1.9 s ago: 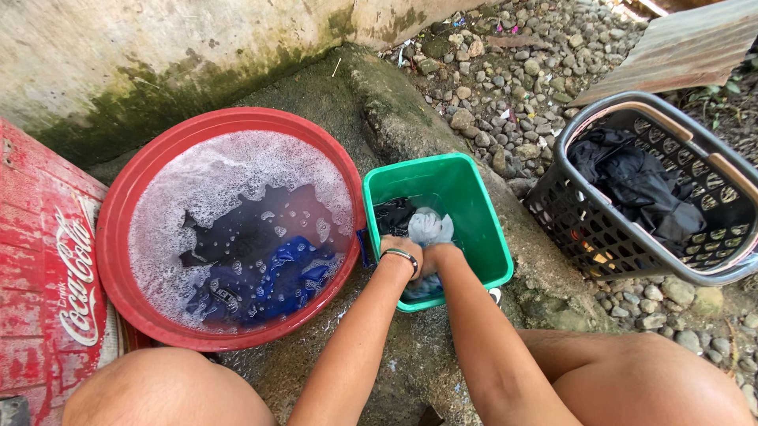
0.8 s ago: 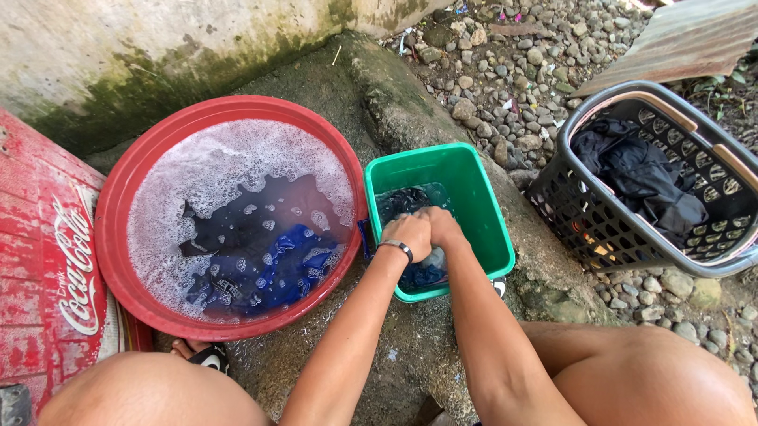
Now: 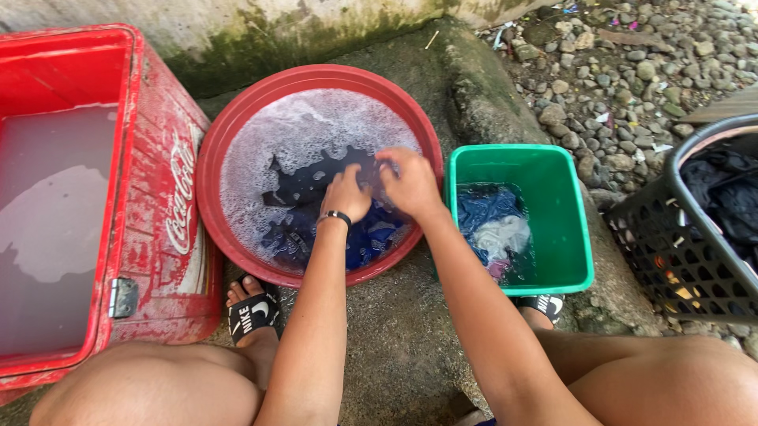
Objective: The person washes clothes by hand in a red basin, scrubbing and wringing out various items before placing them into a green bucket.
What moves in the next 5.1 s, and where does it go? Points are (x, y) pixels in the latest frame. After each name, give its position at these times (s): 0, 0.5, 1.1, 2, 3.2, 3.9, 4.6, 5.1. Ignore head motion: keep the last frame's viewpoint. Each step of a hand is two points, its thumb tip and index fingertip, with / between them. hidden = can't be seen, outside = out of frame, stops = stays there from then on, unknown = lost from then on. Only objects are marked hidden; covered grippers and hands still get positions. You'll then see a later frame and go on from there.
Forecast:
royal blue garment: (374, 231) (354, 238) (350, 196) (351, 200) (368, 186) (351, 194) (356, 205) (359, 179)
left hand: (369, 188)/(358, 165) (341, 252)/(348, 243) (332, 175)/(329, 164) (347, 241)/(339, 214) (346, 159)/(353, 168) (349, 244)/(334, 225) (335, 205)/(344, 211) (352, 151)/(358, 159)
right hand: (385, 167)/(381, 155) (370, 247)/(372, 240) (358, 192)/(373, 178) (371, 224)/(367, 191) (385, 166)/(392, 171) (386, 235)/(377, 225) (343, 212)/(351, 215) (364, 157)/(373, 164)

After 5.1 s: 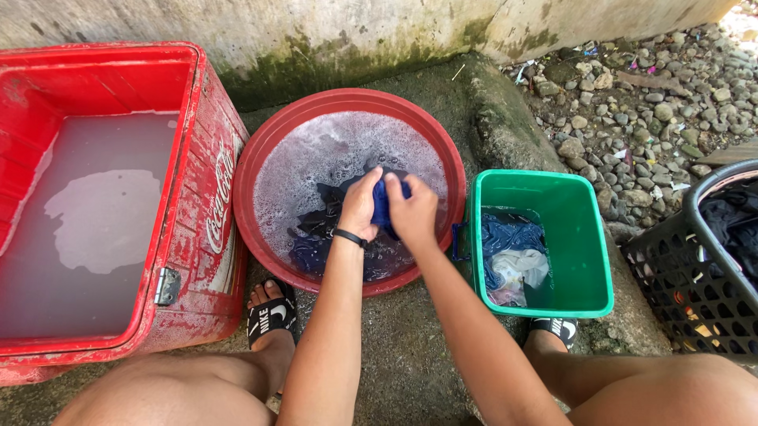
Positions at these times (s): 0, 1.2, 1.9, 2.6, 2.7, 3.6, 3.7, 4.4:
royal blue garment: (385, 201) (371, 259) (365, 229) (366, 192) (365, 200) (366, 241) (368, 223) (390, 195)
left hand: (377, 173)/(382, 182) (366, 261)/(362, 252) (367, 211)/(378, 215) (312, 167)/(318, 174) (315, 175)/(316, 181) (347, 229)/(355, 233) (351, 217)/(366, 222) (364, 169)/(375, 174)
right hand: (390, 180)/(398, 188) (382, 268)/(386, 261) (354, 212)/(361, 230) (416, 179)/(427, 184) (407, 197)/(421, 185) (380, 223)/(380, 220) (377, 207)/(370, 210) (426, 180)/(434, 186)

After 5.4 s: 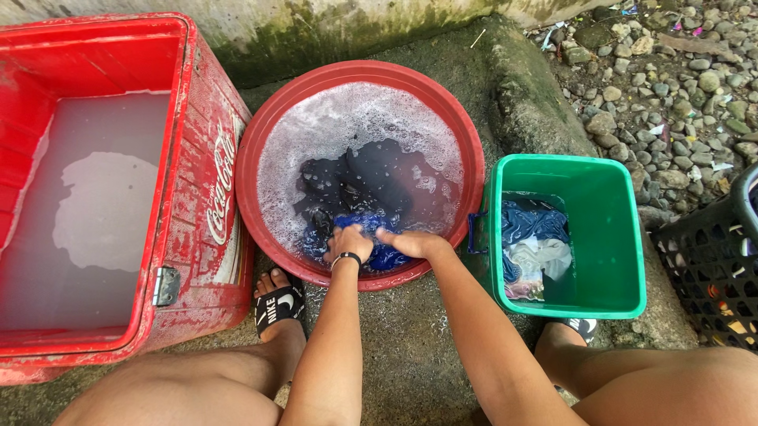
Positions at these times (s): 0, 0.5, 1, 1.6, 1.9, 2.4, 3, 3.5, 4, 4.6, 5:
royal blue garment: (374, 239) (392, 211) (383, 199) (389, 185) (383, 197) (383, 231) (387, 195) (397, 179) (383, 195) (394, 205) (379, 208)
left hand: (369, 239)/(361, 229) (399, 151)/(400, 160) (357, 170)/(366, 178) (331, 144)/(342, 153) (360, 198)/(353, 207) (365, 208)/(368, 211) (376, 165)/(384, 176) (357, 141)/(363, 143) (382, 226)/(371, 219) (382, 166)/(374, 179) (363, 161)/(364, 169)
right hand: (379, 234)/(397, 239) (396, 222)/(404, 192) (397, 186)/(390, 182) (427, 160)/(432, 164) (415, 208)/(414, 176) (401, 234)/(410, 224) (372, 188)/(377, 195) (432, 151)/(439, 165) (400, 240)/(397, 231) (413, 199)/(411, 182) (391, 220)/(389, 212)

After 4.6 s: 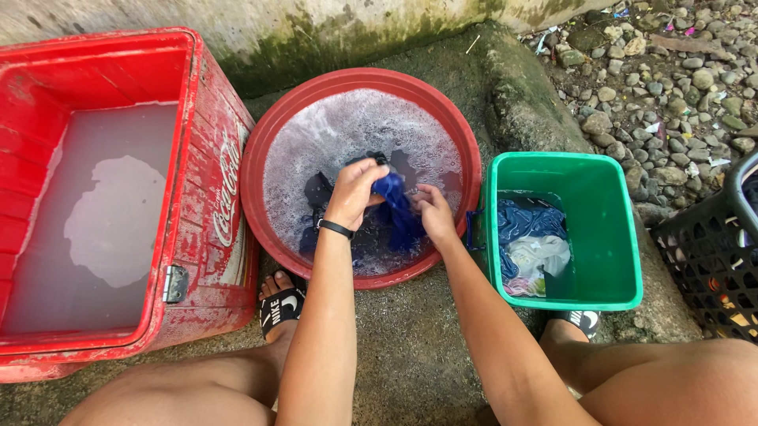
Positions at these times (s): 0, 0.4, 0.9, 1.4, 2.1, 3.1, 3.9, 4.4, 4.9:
royal blue garment: (397, 207) (382, 210) (367, 190) (389, 175) (395, 249) (395, 198) (387, 208) (393, 235) (385, 212)
left hand: (384, 168)/(377, 182) (366, 164)/(367, 173) (368, 178)/(376, 178) (348, 156)/(349, 165) (386, 251)/(376, 240) (381, 168)/(396, 173) (390, 243)/(384, 241) (370, 209)/(373, 228) (372, 186)/(386, 190)
right hand: (416, 202)/(415, 185) (395, 222)/(393, 215) (361, 201)/(360, 186) (428, 167)/(431, 154) (410, 251)/(415, 246) (399, 159)/(412, 176) (416, 214)/(422, 190) (395, 226)/(406, 215) (368, 206)/(382, 219)

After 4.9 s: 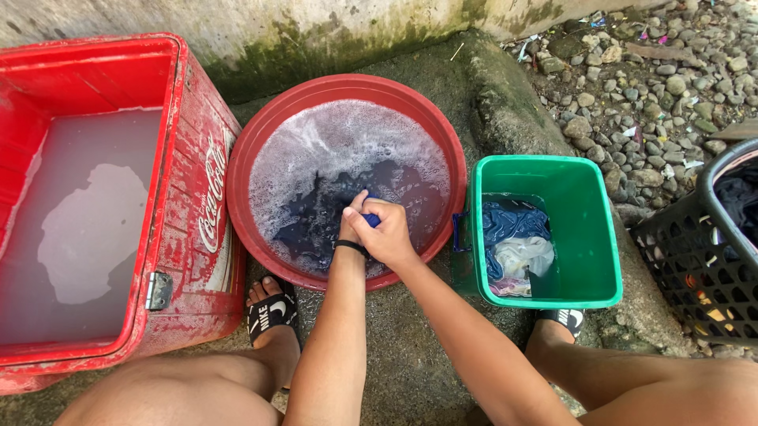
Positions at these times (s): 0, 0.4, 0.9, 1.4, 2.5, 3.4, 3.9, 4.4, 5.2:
royal blue garment: (370, 217) (370, 193) (366, 201) (371, 243) (366, 172) (375, 219) (378, 206) (369, 199) (363, 211)
left hand: (357, 191)/(371, 195) (345, 173)/(341, 169) (369, 242)/(353, 221) (379, 210)/(375, 219) (341, 164)/(357, 165) (375, 216)/(370, 223) (345, 182)/(352, 188) (366, 179)/(374, 181) (361, 248)/(354, 232)
right hand: (351, 210)/(366, 223) (396, 169)/(406, 177) (376, 240)/(369, 202) (383, 250)/(386, 225) (378, 145)/(388, 161) (392, 248)/(402, 223) (388, 195)/(385, 186) (365, 194)/(372, 191) (385, 250)/(385, 216)

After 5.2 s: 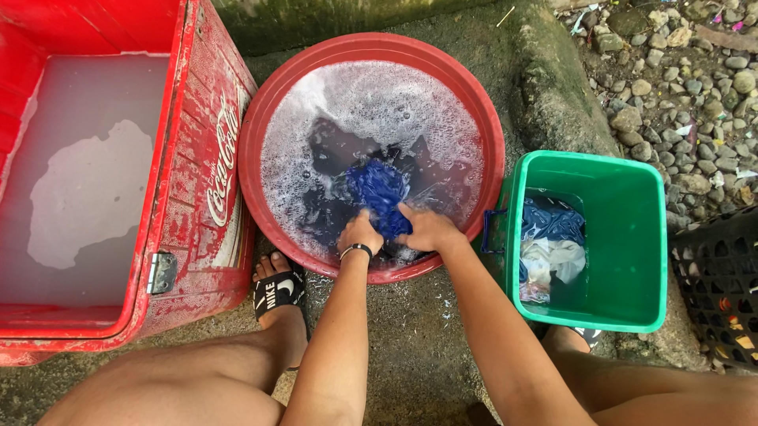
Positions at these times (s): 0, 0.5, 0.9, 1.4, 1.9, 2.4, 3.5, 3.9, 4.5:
royal blue garment: (379, 195) (395, 213) (405, 195) (407, 178) (393, 205) (379, 227) (391, 195) (395, 237) (386, 199)
left hand: (374, 236)/(367, 217) (379, 200)/(382, 200) (386, 173)/(401, 176) (389, 153)/(389, 155) (382, 221)/(370, 220) (371, 198)/(364, 207) (380, 187)/(373, 175) (390, 219)/(371, 211) (372, 145)/(376, 145)
right hand: (400, 241)/(402, 203) (394, 218)/(392, 214) (374, 198)/(388, 217) (443, 155)/(450, 173) (405, 205)/(420, 214) (393, 209)/(403, 208) (417, 197)/(420, 165) (423, 238)/(420, 234) (408, 210)/(417, 199)

